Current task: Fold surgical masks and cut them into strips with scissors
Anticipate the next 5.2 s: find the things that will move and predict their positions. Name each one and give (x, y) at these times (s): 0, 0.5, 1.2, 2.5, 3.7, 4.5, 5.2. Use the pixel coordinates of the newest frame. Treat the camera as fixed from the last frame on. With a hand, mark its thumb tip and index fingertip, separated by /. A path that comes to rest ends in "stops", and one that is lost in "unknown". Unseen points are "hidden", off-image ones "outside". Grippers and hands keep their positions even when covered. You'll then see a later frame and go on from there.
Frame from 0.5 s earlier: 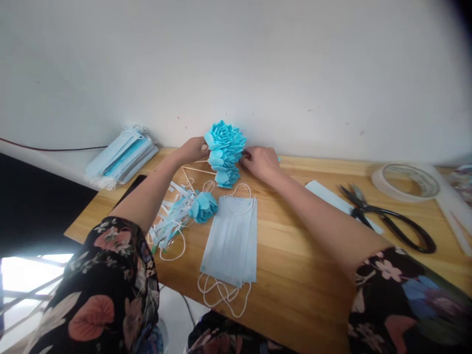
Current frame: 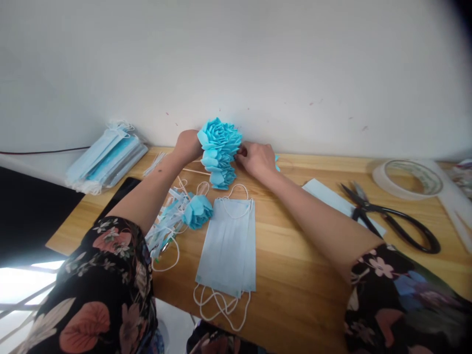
left hand: (203, 144)/(201, 148) (205, 143)/(198, 148) (209, 142)/(201, 147) (196, 168)/(194, 168) (196, 163)/(197, 162) (176, 178)/(178, 173) (181, 189)/(185, 190)
right hand: (238, 154)/(239, 155) (242, 154)/(239, 156) (244, 154)/(242, 158) (243, 152)/(246, 160) (240, 165)/(238, 167) (240, 155)/(245, 165) (258, 194)/(281, 209)

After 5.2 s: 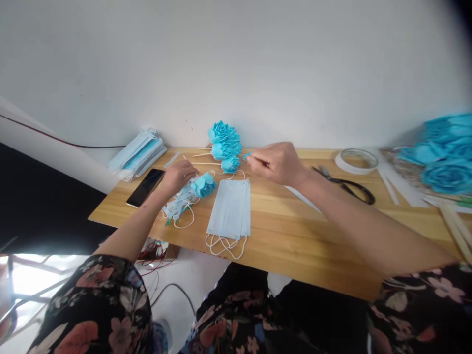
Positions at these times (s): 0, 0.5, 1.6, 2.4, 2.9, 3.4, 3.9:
blue mask rose on a stick: (204, 184) (193, 114) (214, 116) (215, 112) stops
left hand: (196, 172)/(198, 175) (185, 130)/(185, 135) (204, 132)/(207, 135) (205, 134)/(209, 134) (207, 136)/(210, 132) (207, 135)/(211, 134) (203, 139)/(207, 131)
right hand: (250, 156)/(265, 168) (268, 194)/(279, 206) (267, 197)/(274, 207) (268, 195)/(273, 205) (269, 194)/(276, 205) stops

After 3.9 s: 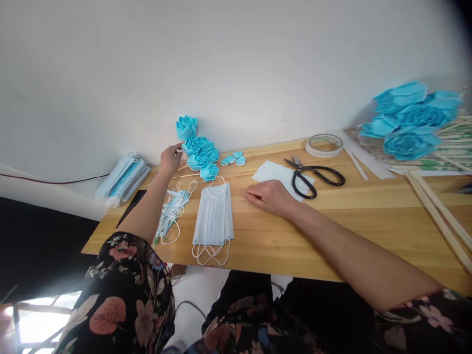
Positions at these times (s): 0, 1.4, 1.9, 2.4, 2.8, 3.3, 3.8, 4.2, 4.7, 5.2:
black-handled scissors: (309, 173) (306, 174) (305, 179) (313, 176) (320, 174) stops
trimmed mask without ear loops: (282, 178) (282, 178) (282, 178) (282, 178) (278, 182) (252, 182) (263, 177) (257, 173) (251, 180) (251, 177)
right hand: (246, 193)/(256, 202) (300, 177)/(300, 162) (303, 180)/(297, 165) unknown

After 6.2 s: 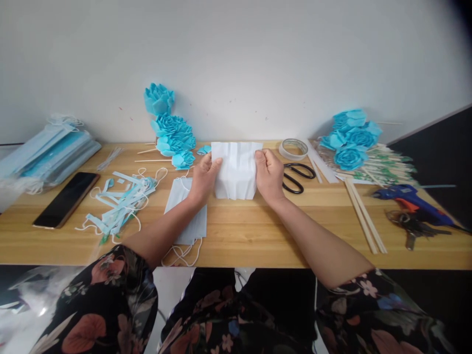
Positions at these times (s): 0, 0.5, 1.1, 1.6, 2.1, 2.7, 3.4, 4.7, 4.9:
trimmed mask without ear loops: (237, 170) (237, 171) (236, 174) (231, 168) (237, 166) (241, 161) (247, 157) (239, 161) (240, 160)
left hand: (223, 158)/(224, 156) (226, 160)/(224, 168) (219, 156)/(220, 169) (212, 151)/(214, 164) (233, 165)/(230, 156) (231, 162)/(230, 158) (202, 159)/(205, 162) (190, 185)/(193, 182) (191, 185)/(193, 184)
right hand: (259, 149)/(260, 166) (254, 151)/(262, 169) (256, 150)/(264, 169) (258, 150)/(259, 170) (249, 152)/(259, 171) (258, 149)/(267, 167) (265, 144)/(270, 163) (260, 147)/(266, 166) (260, 147)/(268, 165)

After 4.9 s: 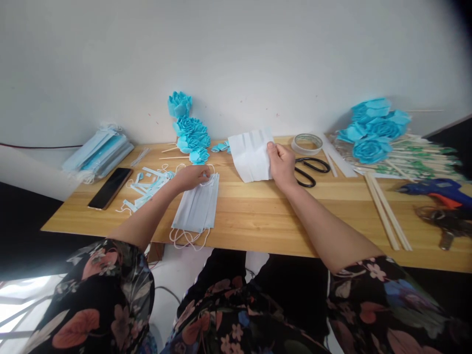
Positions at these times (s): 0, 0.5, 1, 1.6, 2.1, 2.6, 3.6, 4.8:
trimmed mask without ear loops: (251, 155) (251, 156) (267, 145) (260, 147) (251, 156) (330, 125) hidden (258, 160)
left hand: (205, 178)/(207, 178) (206, 169)/(204, 173) (212, 189)/(214, 187) (235, 167)/(236, 157) (248, 159)/(245, 153) (266, 205)/(270, 201) (266, 204)/(268, 203) (195, 219)/(195, 223)
right hand: (268, 141)/(277, 159) (269, 140)/(277, 159) (290, 132)/(283, 149) (282, 133)/(282, 152) (268, 142)/(274, 160) (336, 114)/(326, 134) unknown

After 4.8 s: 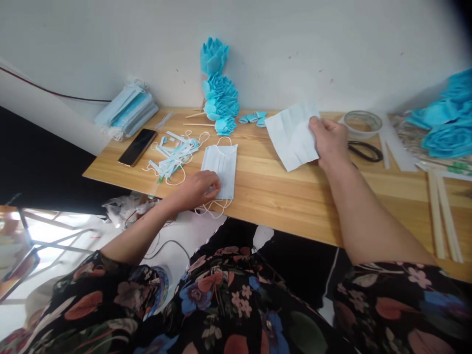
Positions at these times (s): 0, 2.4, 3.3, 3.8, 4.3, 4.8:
trimmed mask without ear loops: (294, 136) (405, 85) (317, 120) (379, 103) (408, 96) (399, 100)
small stack of masks with ear loops: (218, 171) (216, 174) (216, 176) (214, 181) (214, 182) (217, 184)
left hand: (216, 188)/(216, 192) (221, 198)/(218, 201) (216, 169)/(214, 172) (221, 172)/(218, 173) (221, 156)/(224, 152) (220, 158)/(219, 156)
right hand: (310, 120)/(319, 135) (397, 86)/(382, 116) (334, 96)/(324, 116) (350, 100)/(346, 120) (368, 97)/(353, 108) (378, 89)/(346, 104)

